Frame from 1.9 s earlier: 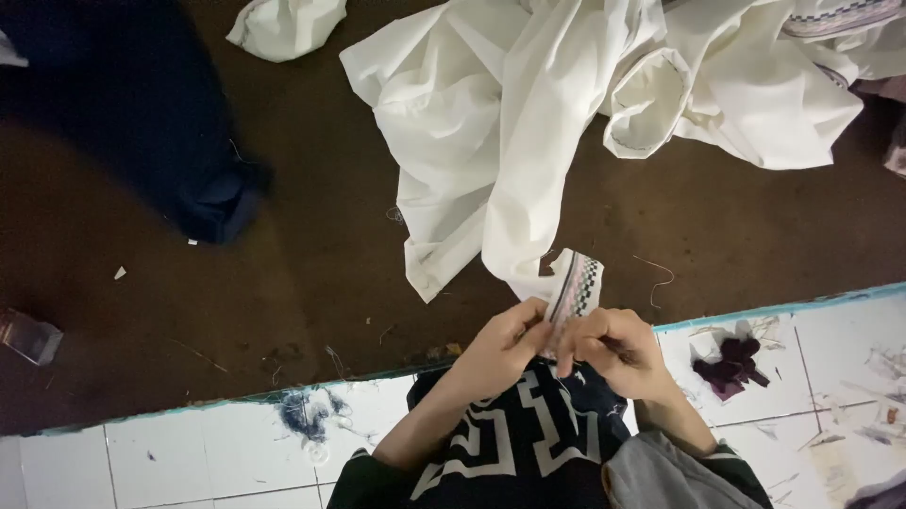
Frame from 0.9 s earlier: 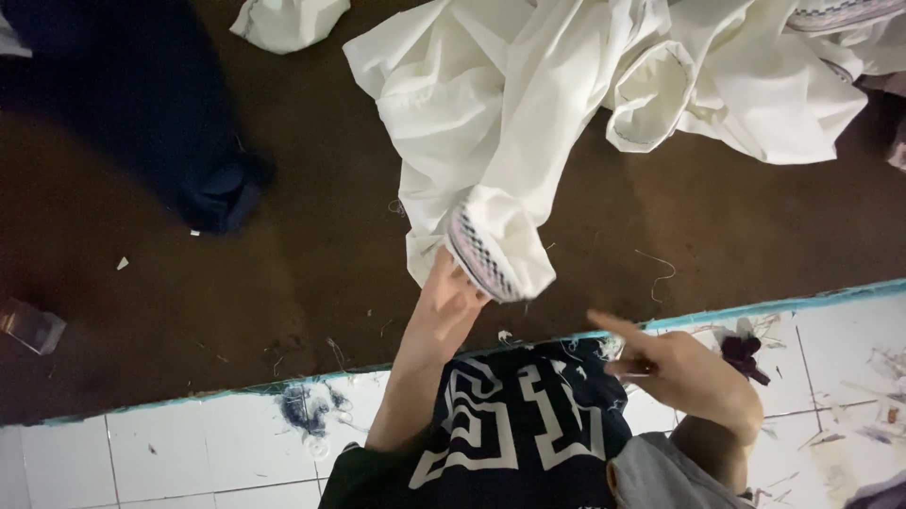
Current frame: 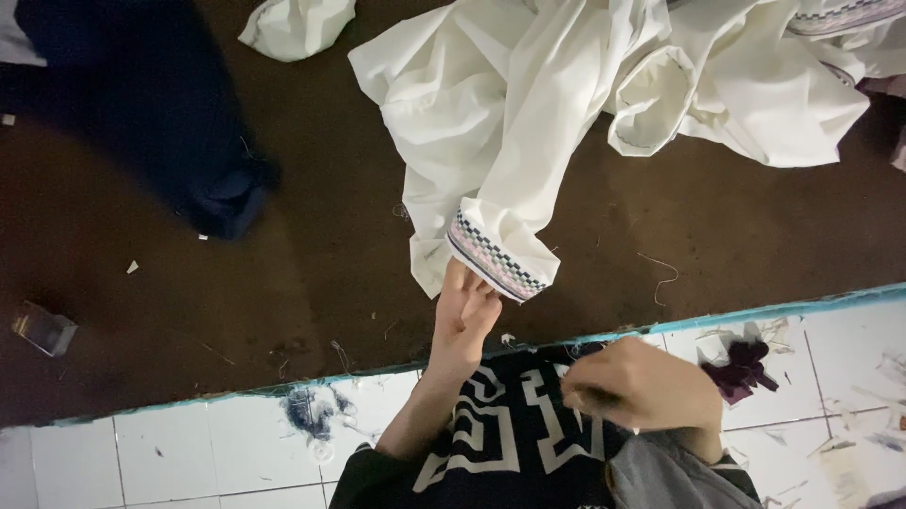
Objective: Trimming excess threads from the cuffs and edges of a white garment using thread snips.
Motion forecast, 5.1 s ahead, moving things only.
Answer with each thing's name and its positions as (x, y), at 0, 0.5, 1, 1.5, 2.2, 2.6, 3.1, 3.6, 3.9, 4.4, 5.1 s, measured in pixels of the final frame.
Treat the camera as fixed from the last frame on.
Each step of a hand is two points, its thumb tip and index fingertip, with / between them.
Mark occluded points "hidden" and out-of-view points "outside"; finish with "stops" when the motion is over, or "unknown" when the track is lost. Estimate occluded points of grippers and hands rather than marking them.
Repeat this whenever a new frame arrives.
thread snips: (600, 400) (573, 332) (579, 356) (571, 336) (545, 394) (568, 334) (584, 347) (564, 347) (567, 309) stops
left hand: (499, 297)/(478, 231) (535, 318)/(508, 240) (515, 308)/(486, 232) (531, 320)/(503, 243) (522, 300)/(495, 245) (533, 309)/(514, 260) (538, 303)/(514, 315) (494, 282)/(488, 233) (497, 285)/(500, 246) (500, 286)/(484, 242) (493, 287)/(478, 246)
right hand: (571, 393)/(574, 406) (552, 294)/(548, 290) (550, 351)/(540, 332) (544, 301)/(539, 299) (513, 380)/(529, 376) (554, 293)/(546, 287) (567, 320)/(558, 315) (553, 343)/(555, 321) (554, 325)/(567, 300) (552, 313)/(564, 293) (554, 318)/(567, 299)

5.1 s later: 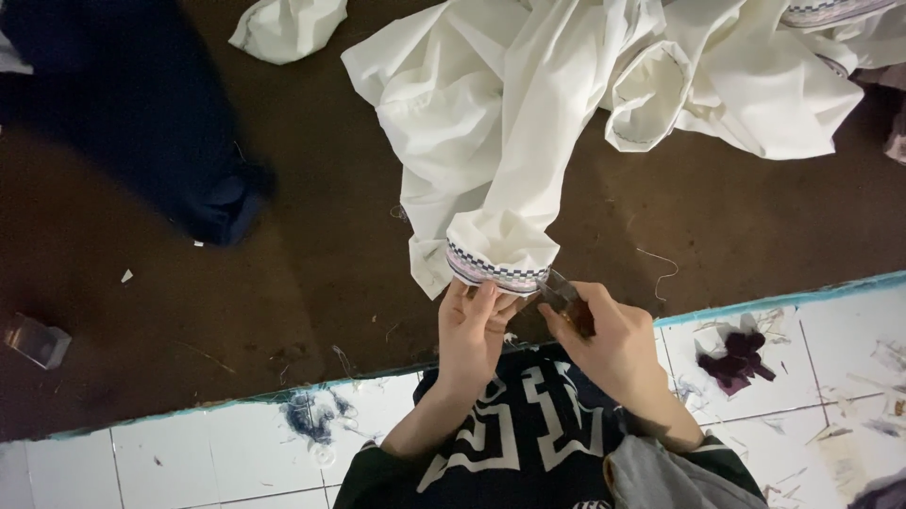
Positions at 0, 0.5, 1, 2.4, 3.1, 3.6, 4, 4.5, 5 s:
white garment with checkered cuff: (524, 147) (522, 148) (524, 146) (523, 143) (525, 140) (527, 145) (523, 143) (518, 151) (518, 197)
thread snips: (563, 298) (561, 295) (559, 275) (563, 344) (567, 296) (563, 297) (547, 291) (595, 334) (605, 411)
left hand: (492, 285)/(476, 245) (495, 282)/(476, 239) (490, 279)/(479, 233) (454, 269)/(439, 226) (488, 279)/(476, 232) (490, 284)/(476, 243) (494, 290)/(486, 247) (504, 321)/(489, 275) (504, 374)/(479, 317)
right hand: (554, 314)/(566, 294) (546, 311)/(561, 291) (566, 290)/(545, 300) (541, 339)/(547, 351) (545, 303)/(567, 276) (545, 313)/(564, 289) (536, 303)/(550, 284) (557, 317)/(571, 294) (585, 387)/(567, 388)

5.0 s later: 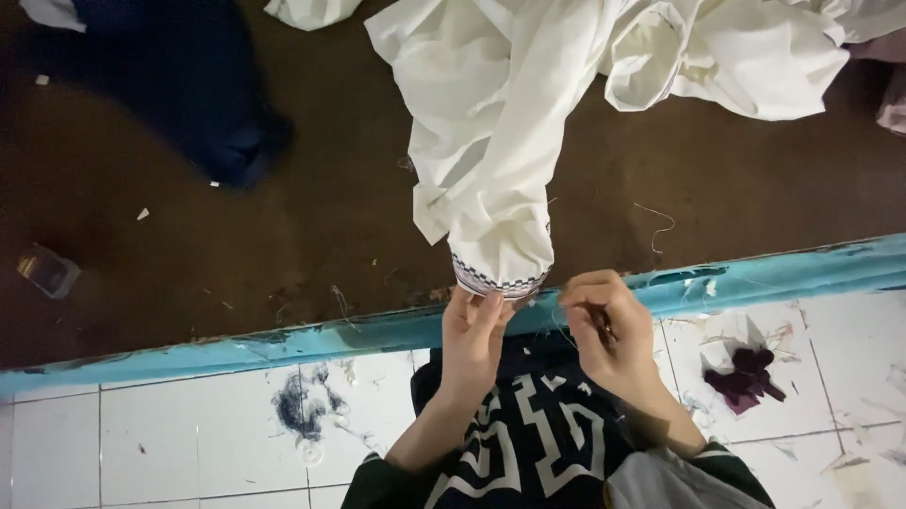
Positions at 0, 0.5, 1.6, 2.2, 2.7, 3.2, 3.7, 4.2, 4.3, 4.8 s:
white garment with checkered cuff: (521, 110) (529, 101) (544, 62) (541, 55) (539, 54) (524, 58) stops
thread snips: (599, 322) (601, 309) (627, 250) (623, 228) (565, 238) (550, 234) (547, 232) (560, 230) (581, 223) (559, 230)
left hand: (500, 288)/(478, 241) (505, 283)/(476, 229) (555, 232)/(522, 171) (527, 209)/(515, 169) (524, 208)/(514, 166) (520, 212)/(524, 195) (522, 217)/(530, 209) (524, 216)/(536, 212) (512, 205)/(528, 198) (494, 201)/(518, 193)
right hand: (579, 300)/(562, 301) (580, 299)/(566, 277) (595, 230)/(586, 232) (590, 240)/(614, 197) (547, 252)/(560, 224) (540, 251)/(556, 233) (536, 245)/(556, 235) (550, 243)/(555, 227) (562, 239)/(581, 208) (539, 245)/(556, 221)

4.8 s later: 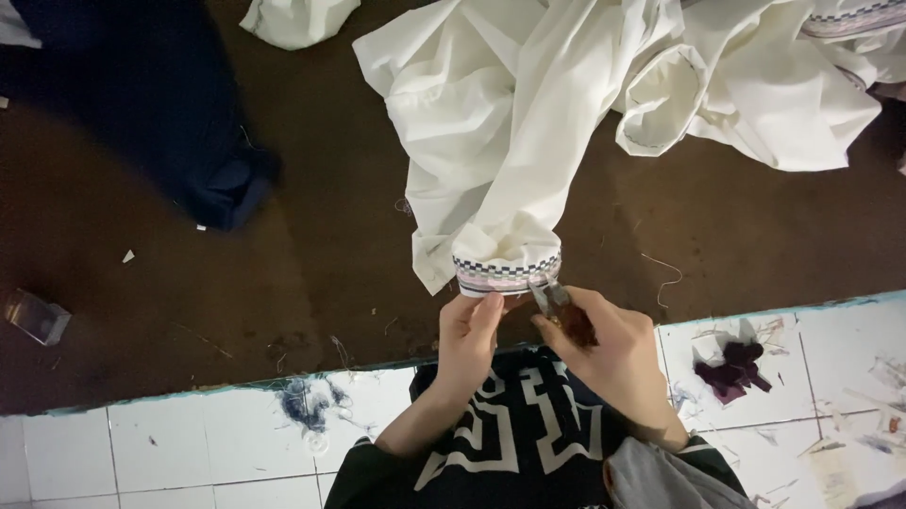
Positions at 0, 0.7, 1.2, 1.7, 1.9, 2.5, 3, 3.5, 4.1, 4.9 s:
white garment with checkered cuff: (529, 141) (526, 146) (526, 146) (524, 147) (524, 148) (523, 152) (525, 159) (519, 158) (526, 157) (529, 157)
thread snips: (562, 310) (550, 307) (579, 318) (576, 339) (574, 343) (605, 322) (597, 310) (595, 306) (591, 301) (591, 295)
left hand: (496, 293)/(521, 277) (504, 295)/(514, 297) (518, 312)/(531, 300) (515, 291)/(534, 284) (510, 290)/(531, 274) (533, 302)/(530, 251) (552, 304)/(546, 315) (523, 328)/(522, 329) (509, 312)/(490, 253) (506, 294)/(486, 247)
right hand: (541, 324)/(559, 299) (536, 322)/(550, 302) (542, 286)/(540, 273) (550, 317)/(536, 322) (537, 317)/(522, 318) (565, 306)/(550, 317) (564, 302)/(552, 299) (653, 198)/(633, 185) (553, 298)/(555, 277) (551, 293)/(564, 286)

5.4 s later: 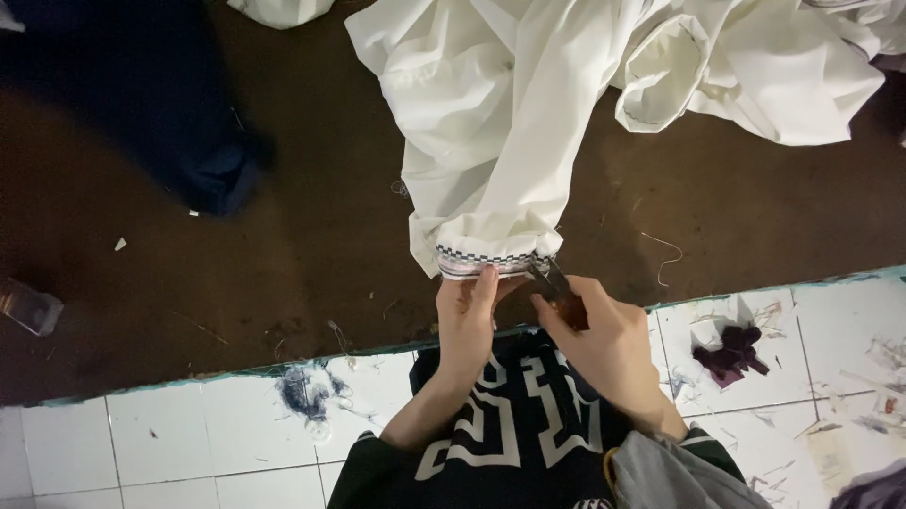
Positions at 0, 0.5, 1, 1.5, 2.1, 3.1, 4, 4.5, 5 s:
thread snips: (558, 290) (558, 284) (546, 287) (548, 295) (545, 306) (572, 307) (547, 288) (591, 292) (560, 307)
left hand: (491, 268)/(471, 224) (500, 276)/(480, 232) (501, 262)/(483, 222) (504, 272)/(471, 227) (504, 275)/(468, 227) (510, 278)/(487, 237) (495, 277)/(481, 236) (500, 275)/(496, 239) (511, 282)/(499, 243)
right hand: (543, 303)/(560, 290) (545, 295)/(562, 285) (534, 292)/(543, 282) (533, 293)/(543, 284) (548, 304)/(530, 310) (542, 290)/(534, 296) (529, 296)/(546, 283) (567, 294)/(569, 260) (532, 282)/(529, 285)

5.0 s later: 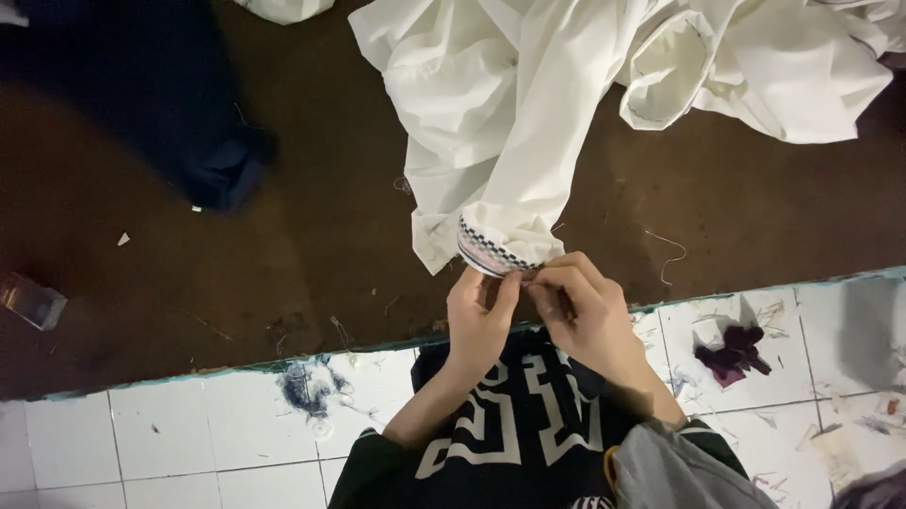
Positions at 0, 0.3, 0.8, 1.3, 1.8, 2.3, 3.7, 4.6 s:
thread snips: (563, 304) (548, 331) (555, 321) (589, 320) (592, 318) (594, 315) (558, 290) (563, 285)
left hand: (514, 279)/(501, 240) (502, 272)/(517, 262) (492, 272)/(512, 268) (522, 277)/(538, 266) (497, 267)/(506, 272) (505, 279)/(487, 222) (508, 265)/(484, 211) (516, 273)/(487, 216)
right hand: (535, 279)/(532, 282) (519, 310)/(531, 303) (534, 303)/(537, 301) (562, 302)/(555, 308) (556, 310)/(556, 304) (567, 301)/(561, 284) (547, 308)/(563, 279) (552, 289)/(555, 276)

